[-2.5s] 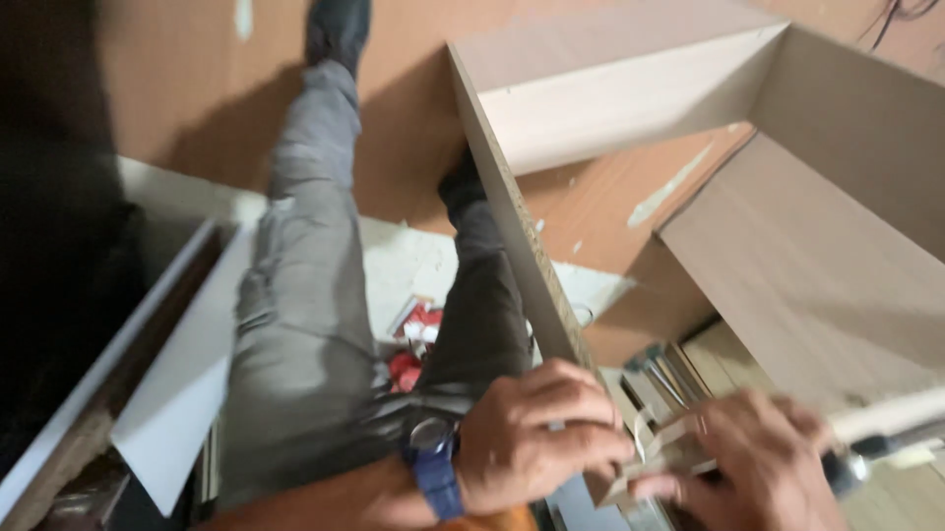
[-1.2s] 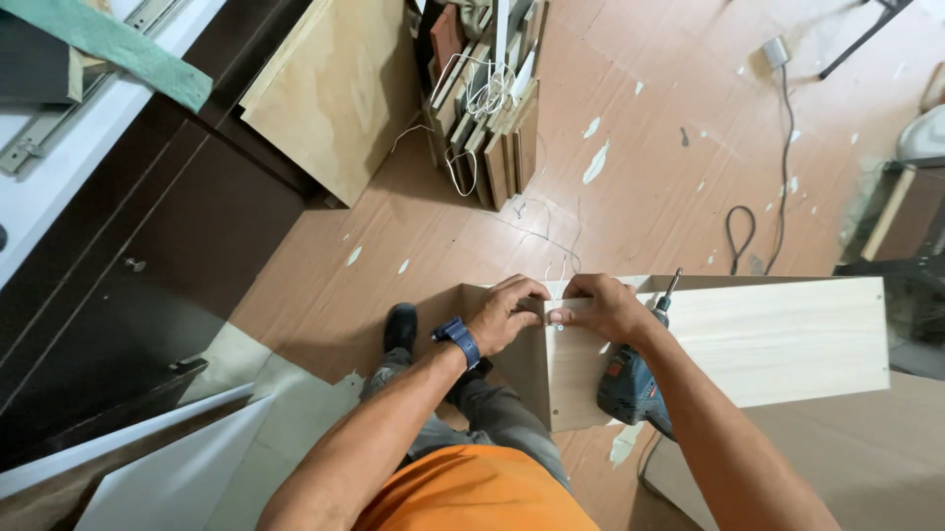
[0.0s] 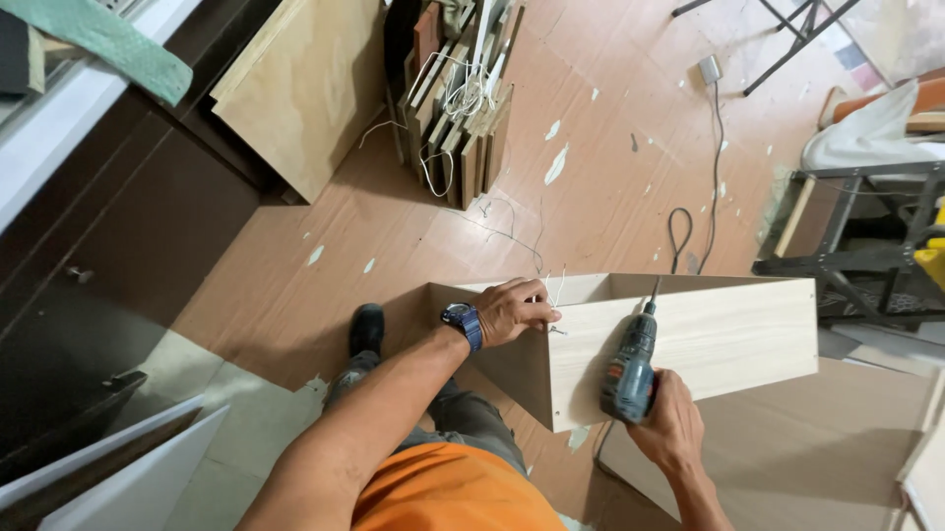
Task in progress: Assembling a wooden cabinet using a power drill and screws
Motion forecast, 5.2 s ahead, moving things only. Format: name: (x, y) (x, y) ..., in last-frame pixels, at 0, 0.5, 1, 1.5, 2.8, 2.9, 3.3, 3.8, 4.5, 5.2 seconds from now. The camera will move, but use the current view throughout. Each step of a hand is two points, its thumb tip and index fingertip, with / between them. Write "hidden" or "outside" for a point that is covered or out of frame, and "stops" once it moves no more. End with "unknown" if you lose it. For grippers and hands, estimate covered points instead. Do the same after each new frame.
cordless power drill: (631, 372) (739, 407) (711, 379) (703, 377) (688, 362) (687, 361) (683, 358) (679, 356) (678, 358) (685, 354)
right hand: (632, 412)/(653, 387) (711, 436)/(724, 428) (684, 409)/(688, 395) (680, 408)/(681, 394) (666, 392)/(668, 377) (664, 391)/(663, 377) (664, 389)/(670, 383) (660, 387)/(665, 377) (662, 388)/(675, 378) (667, 385)/(685, 388)

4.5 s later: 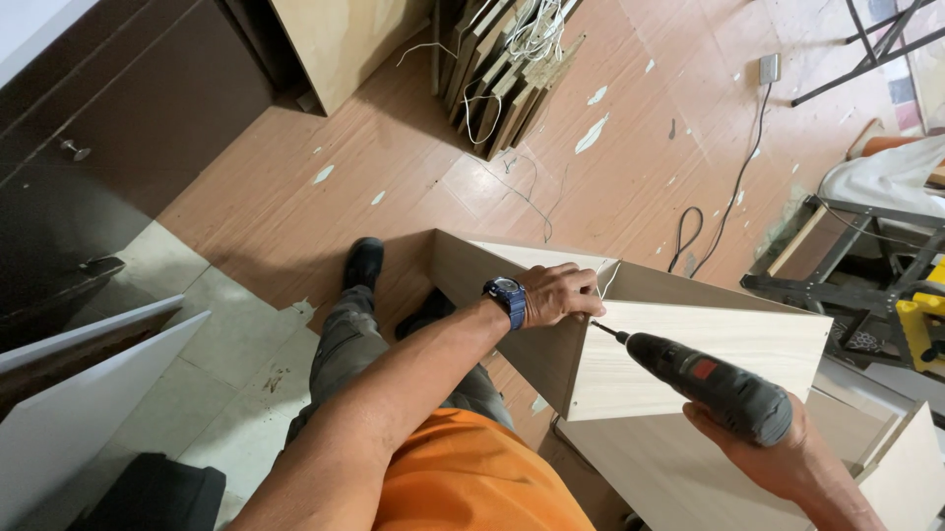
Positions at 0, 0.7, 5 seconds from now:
left hand: (581, 306)/(595, 309) (585, 307)/(596, 311) (643, 505)/(631, 516)

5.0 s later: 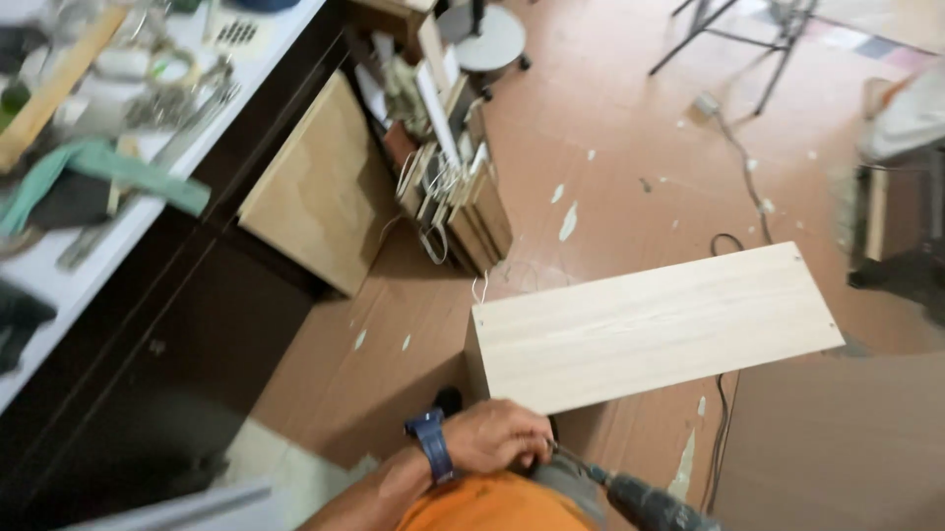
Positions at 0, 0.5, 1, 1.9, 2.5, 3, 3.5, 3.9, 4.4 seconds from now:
cordless power drill: hidden (763, 446) (810, 418) (579, 425) (577, 421) (574, 420) (578, 407) (552, 365) (546, 303)
metal screw: (552, 442) (607, 430) (623, 428) (536, 401) (536, 393) (530, 396) (504, 436) (519, 434) (519, 403)
left hand: (550, 445)/(544, 462) (625, 433)/(630, 452) (635, 437)/(639, 453) (532, 414)/(532, 426) (530, 410)/(531, 422) (528, 410)/(530, 420) (537, 442)/(508, 422) (534, 411)/(512, 415) (530, 398)/(512, 415)

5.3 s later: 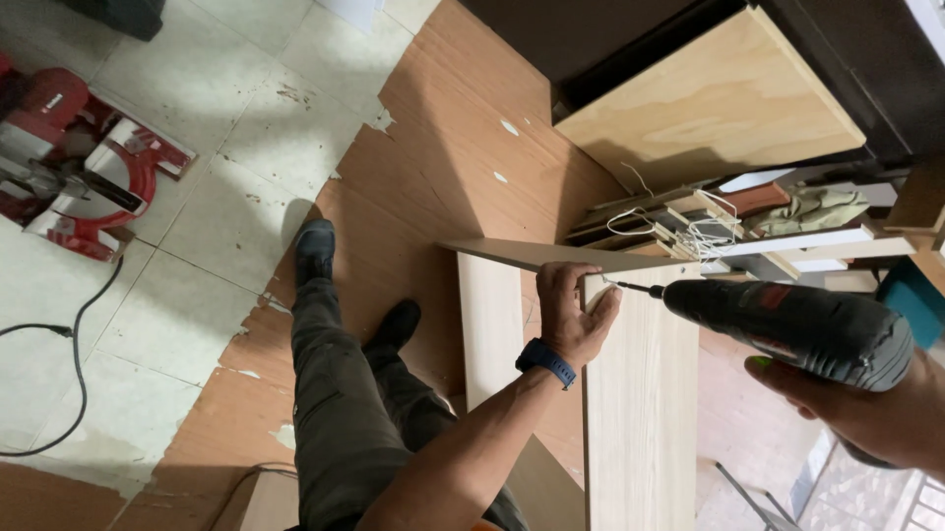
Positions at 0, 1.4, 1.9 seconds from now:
cordless power drill: (794, 327) (764, 321) (739, 337)
right hand: (758, 374)/(765, 343) (738, 360)/(754, 317) (737, 359)/(759, 355)

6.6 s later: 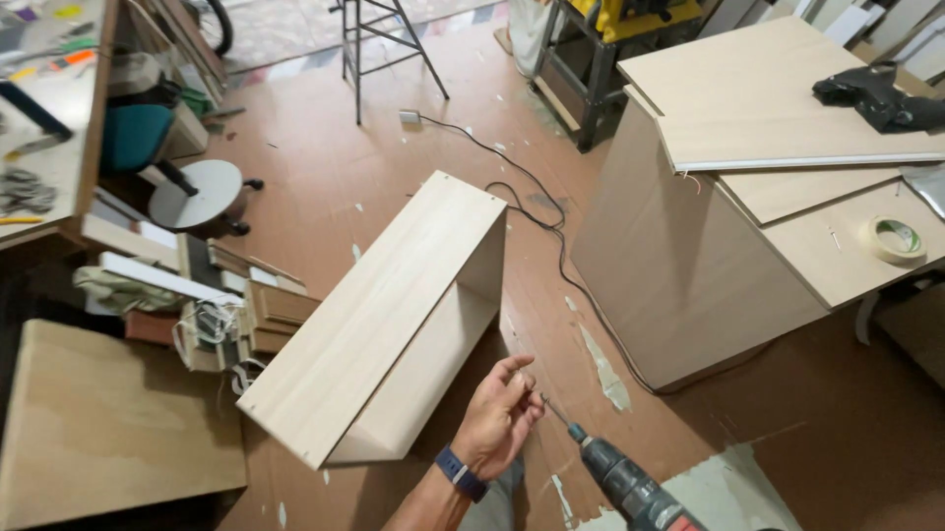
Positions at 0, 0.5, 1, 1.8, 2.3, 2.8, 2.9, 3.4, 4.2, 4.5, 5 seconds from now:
cordless power drill: hidden hidden (641, 250) (620, 138) (556, 65) (597, 65) (602, 61) (601, 60) (520, 87) (507, 102) (506, 101)
metal screw: (537, 394) (542, 236) (541, 191) (523, 181) (487, 110) (512, 146) (514, 143) (517, 148) (508, 176) (503, 190) (502, 197)
left hand: (526, 377)/(528, 357) (543, 230)/(549, 229) (543, 186)/(540, 189) (528, 172)/(531, 184) (487, 185)/(482, 176) (509, 146)/(516, 141) (505, 150)/(516, 142) (513, 143)/(524, 149) (508, 176)/(510, 177) (504, 187)/(504, 188) (503, 194)/(506, 194)

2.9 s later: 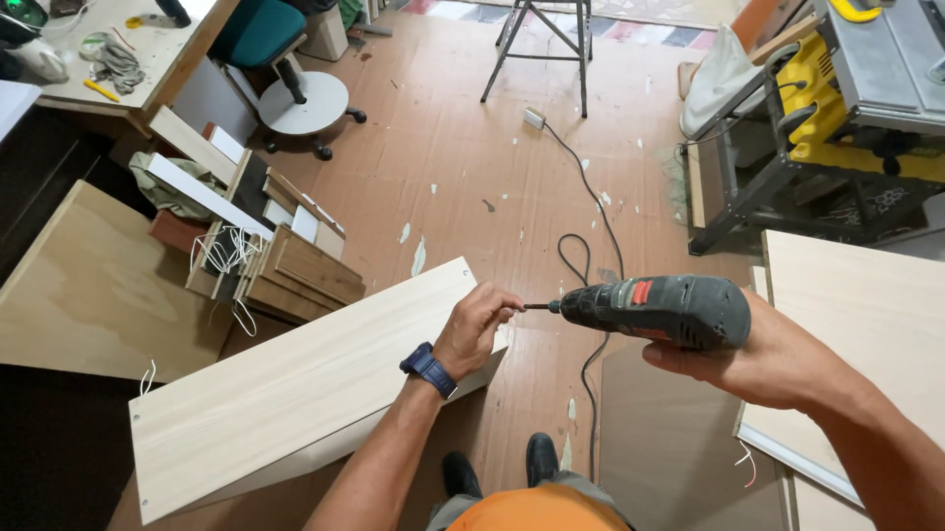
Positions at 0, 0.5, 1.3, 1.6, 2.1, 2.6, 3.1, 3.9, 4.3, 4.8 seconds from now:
cordless power drill: (659, 310) (656, 311) (543, 270) (525, 270) (524, 269) (520, 277) (514, 282) (519, 290) stops
metal screw: (520, 307) (516, 318) (510, 320) (504, 322) (502, 325) (499, 329) hidden hidden hidden hidden
left hand: (505, 308)/(522, 308) (514, 311)/(524, 323) (511, 319)/(511, 322) (507, 320)/(507, 321) (504, 323)/(508, 325) (502, 323)/(504, 326) (500, 364)/(496, 337) (506, 355)/(497, 334) (507, 353)/(498, 330) (505, 354)/(499, 325)
right hand: (647, 357)/(626, 321) (648, 362)/(625, 326) (553, 320)/(578, 289) (536, 303)/(563, 291) (532, 296)/(559, 291) (533, 312)/(553, 278) (537, 315)/(547, 297) stops

